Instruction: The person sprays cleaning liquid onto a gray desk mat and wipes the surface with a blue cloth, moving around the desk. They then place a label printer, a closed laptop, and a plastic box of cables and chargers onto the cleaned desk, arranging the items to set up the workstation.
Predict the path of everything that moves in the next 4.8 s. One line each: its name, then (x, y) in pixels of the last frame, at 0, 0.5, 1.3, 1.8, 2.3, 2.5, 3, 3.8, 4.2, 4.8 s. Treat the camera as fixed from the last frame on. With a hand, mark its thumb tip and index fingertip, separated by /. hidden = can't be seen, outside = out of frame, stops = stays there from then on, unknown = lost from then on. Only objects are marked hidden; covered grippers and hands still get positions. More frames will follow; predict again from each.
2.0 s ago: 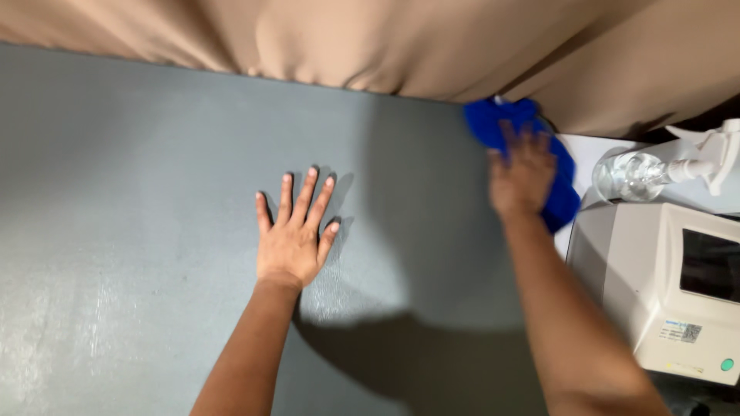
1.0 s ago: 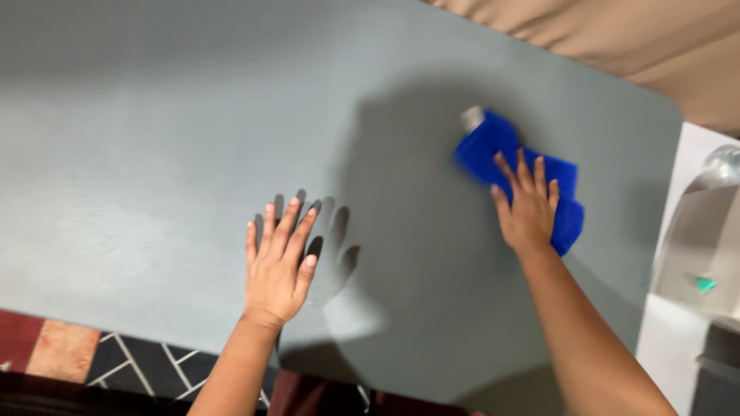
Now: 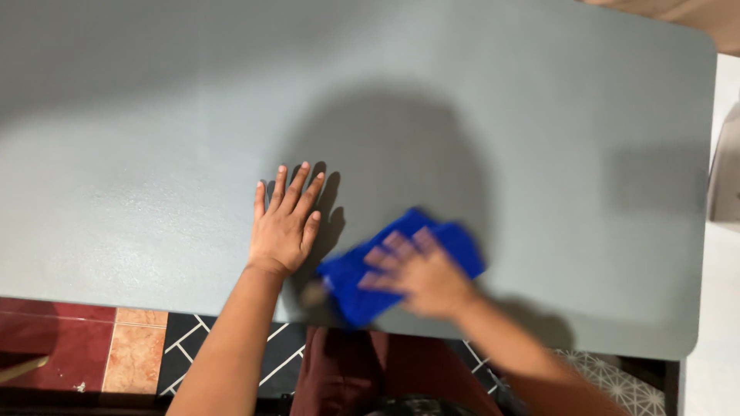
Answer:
blue cloth: (400, 266) (393, 240) (374, 117) (327, 227) (311, 244) (271, 266) (149, 241) (154, 257) (80, 112) (131, 21)
left hand: (318, 213)/(321, 175) (312, 201)/(315, 163) (303, 195)/(287, 145) (237, 191)/(241, 155) (171, 199)/(174, 161) (118, 196)/(113, 158) (30, 208)/(34, 172) outside (20, 130)/outside (77, 124)/(44, 76)
right hand: (402, 302)/(365, 280) (396, 275)/(360, 248) (369, 148)/(342, 122) (319, 268)/(287, 232) (298, 289)/(265, 254) (270, 316)/(219, 300) (120, 296)/(99, 269) (133, 310)/(87, 291) (65, 151)/(23, 112) (103, 48)/outside

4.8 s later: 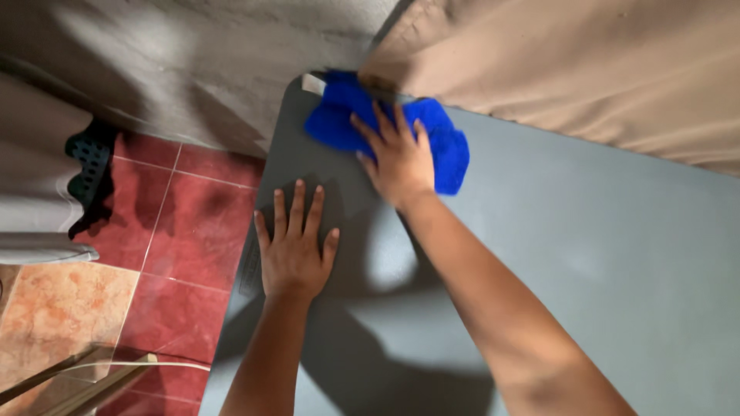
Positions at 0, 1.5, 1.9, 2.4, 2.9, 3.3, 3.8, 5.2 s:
blue cloth: (391, 133) (456, 294) (546, 236) (658, 315) (687, 409) outside (483, 229) outside
left hand: (336, 227)/(317, 184) (382, 262)/(380, 208) (392, 257)/(392, 207) (453, 308)/(443, 250) (474, 366)/(472, 315) (446, 357)/(439, 303) (403, 335)/(393, 284) outside
right hand: (359, 155)/(353, 114) (431, 327)/(415, 293) (465, 259)/(470, 224) (553, 292)/(566, 260) (570, 375)/(579, 345) outside/(452, 414) (428, 231)/(444, 194) outside

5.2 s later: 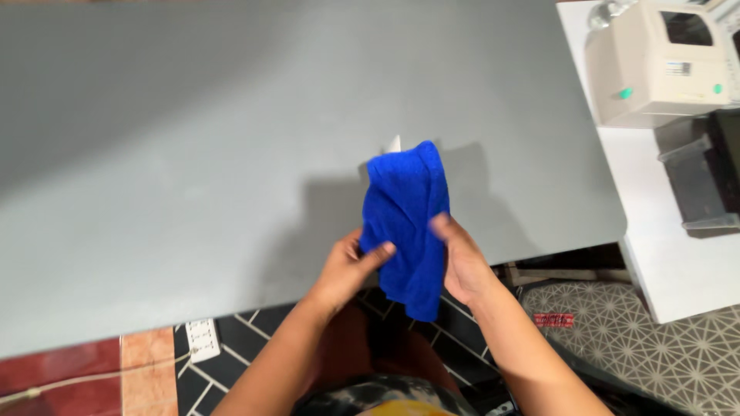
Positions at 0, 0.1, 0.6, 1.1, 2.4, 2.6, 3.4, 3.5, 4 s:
blue cloth: (407, 225) (403, 232) (478, 157) (527, 70) (566, 7) stops
white label printer: (659, 64) (659, 64) (659, 64) (659, 64) (656, 63) (647, 72) (642, 46) (610, 47) (459, 57)
left hand: (384, 245)/(386, 231) (386, 232)/(390, 225) (455, 176)/(467, 150) (532, 87)/(542, 45) (629, 84)/(603, 64) (651, 74)/(592, 66) (679, 34)/(591, 29) (654, 32)/(567, 26) (513, 20)/(451, 19)
right hand: (431, 228)/(420, 207) (430, 243)/(442, 200) (499, 194)/(503, 163) (565, 66)/(552, 44) (695, 56)/(723, 39) (692, 59)/(705, 54) (729, 18)/outside (705, 18)/outside (531, 24)/outside

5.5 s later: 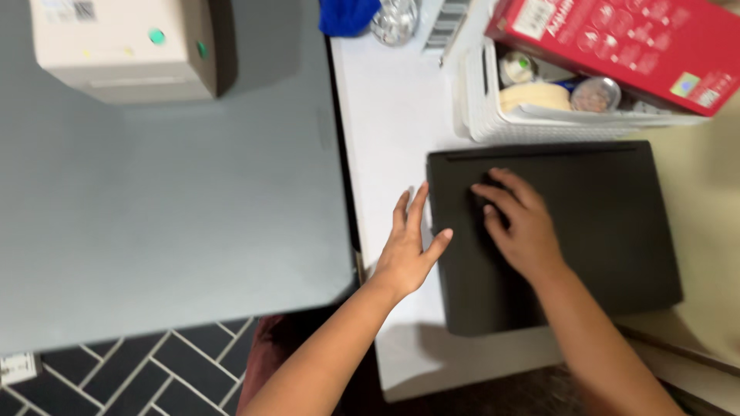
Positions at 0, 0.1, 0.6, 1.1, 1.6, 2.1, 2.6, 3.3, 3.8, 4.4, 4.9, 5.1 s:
black laptop: (553, 235) (563, 246) (575, 255) (570, 262) (428, 290) (204, 290) (99, 252) (73, 149) (72, 123) (81, 118) (96, 120) (96, 119)
left hand: (447, 237)/(417, 186) (472, 240)/(432, 191) (514, 254)/(468, 209) (533, 282)/(476, 216) (350, 314)/(290, 243) (109, 317)/(34, 252) (8, 280)/outside outside outside (17, 123)/outside (24, 125)/outside (25, 129)/outside
right hand: (486, 210)/(479, 189) (527, 222)/(522, 200) (627, 237)/(646, 205) (637, 232)/(658, 203) (518, 248)/(533, 211) (305, 238)/(314, 197) (218, 220)/(222, 177) (180, 140)/(198, 102) (177, 113)/(195, 75) (185, 111)/(203, 71) (197, 115)/(212, 78) (199, 112)/(212, 76)

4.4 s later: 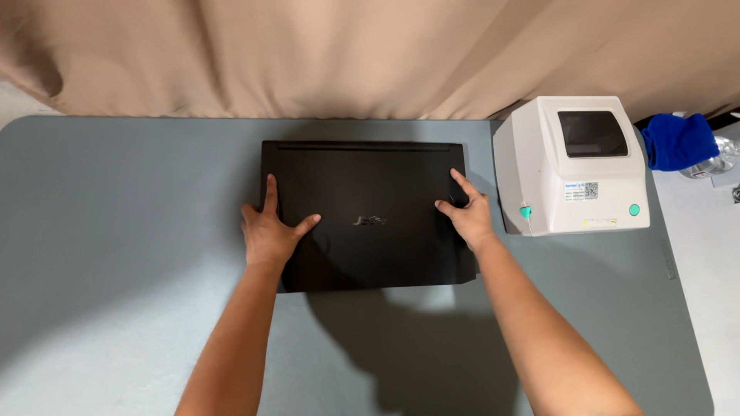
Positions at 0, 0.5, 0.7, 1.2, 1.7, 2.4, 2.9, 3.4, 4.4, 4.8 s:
black laptop: (368, 217) (367, 215) (367, 214) (412, 281) stops
clear plastic box of cables: outside outside outside outside outside outside outside (727, 332) (706, 356) (607, 371)
clear plastic lid: outside outside outside outside outside outside outside (710, 323) (644, 325) (534, 322)
left hand: (320, 222)/(268, 177) (312, 220)/(265, 184) (311, 222)/(267, 184) (366, 234)/(348, 195) (529, 317)/(535, 278) outside/(731, 344) outside/(717, 325) (722, 332)/(704, 286) outside/(714, 314) (539, 368)/(518, 326)
right hand: (437, 207)/(452, 171) (435, 207)/(450, 174) (437, 204)/(449, 172) (452, 241)/(448, 211) (598, 308)/(584, 299) outside outside outside outside (719, 327)/(708, 308)

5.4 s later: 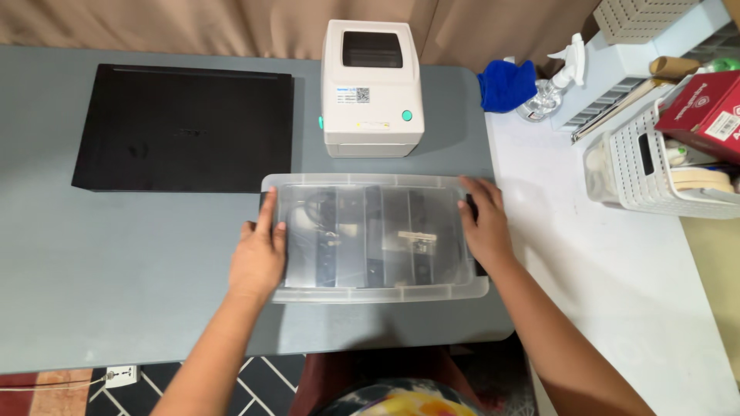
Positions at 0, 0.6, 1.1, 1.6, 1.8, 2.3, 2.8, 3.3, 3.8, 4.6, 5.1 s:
clear plastic box of cables: (376, 242) (378, 238) (398, 249) (410, 245) stops
clear plastic lid: (376, 237) (379, 234) (396, 244) (404, 244) (407, 244) (491, 190) (610, 176) (563, 198) stops
black power adapter with cord: hidden hidden hidden hidden hidden hidden (378, 200) (378, 200) (378, 200) (378, 200) (401, 203)
left hand: (281, 224)/(270, 189) (288, 222)/(280, 185) (281, 229)/(274, 196) (338, 248)/(312, 210) (331, 239)/(308, 207) (336, 181)/(322, 141) (400, 214)/(408, 192) (386, 234)/(394, 213) (373, 250)/(379, 225) (344, 233)/(341, 219) (400, 228)/(384, 172)
right hand: (461, 201)/(462, 178) (476, 214)/(484, 182) (506, 218)/(508, 195) (493, 231)/(502, 206) (496, 231)/(505, 206) (620, 187)/(641, 176) (666, 237)/(683, 234) (571, 275)/(560, 263) (562, 270)/(547, 257) (438, 215)/(416, 192) (423, 193)/(422, 192)

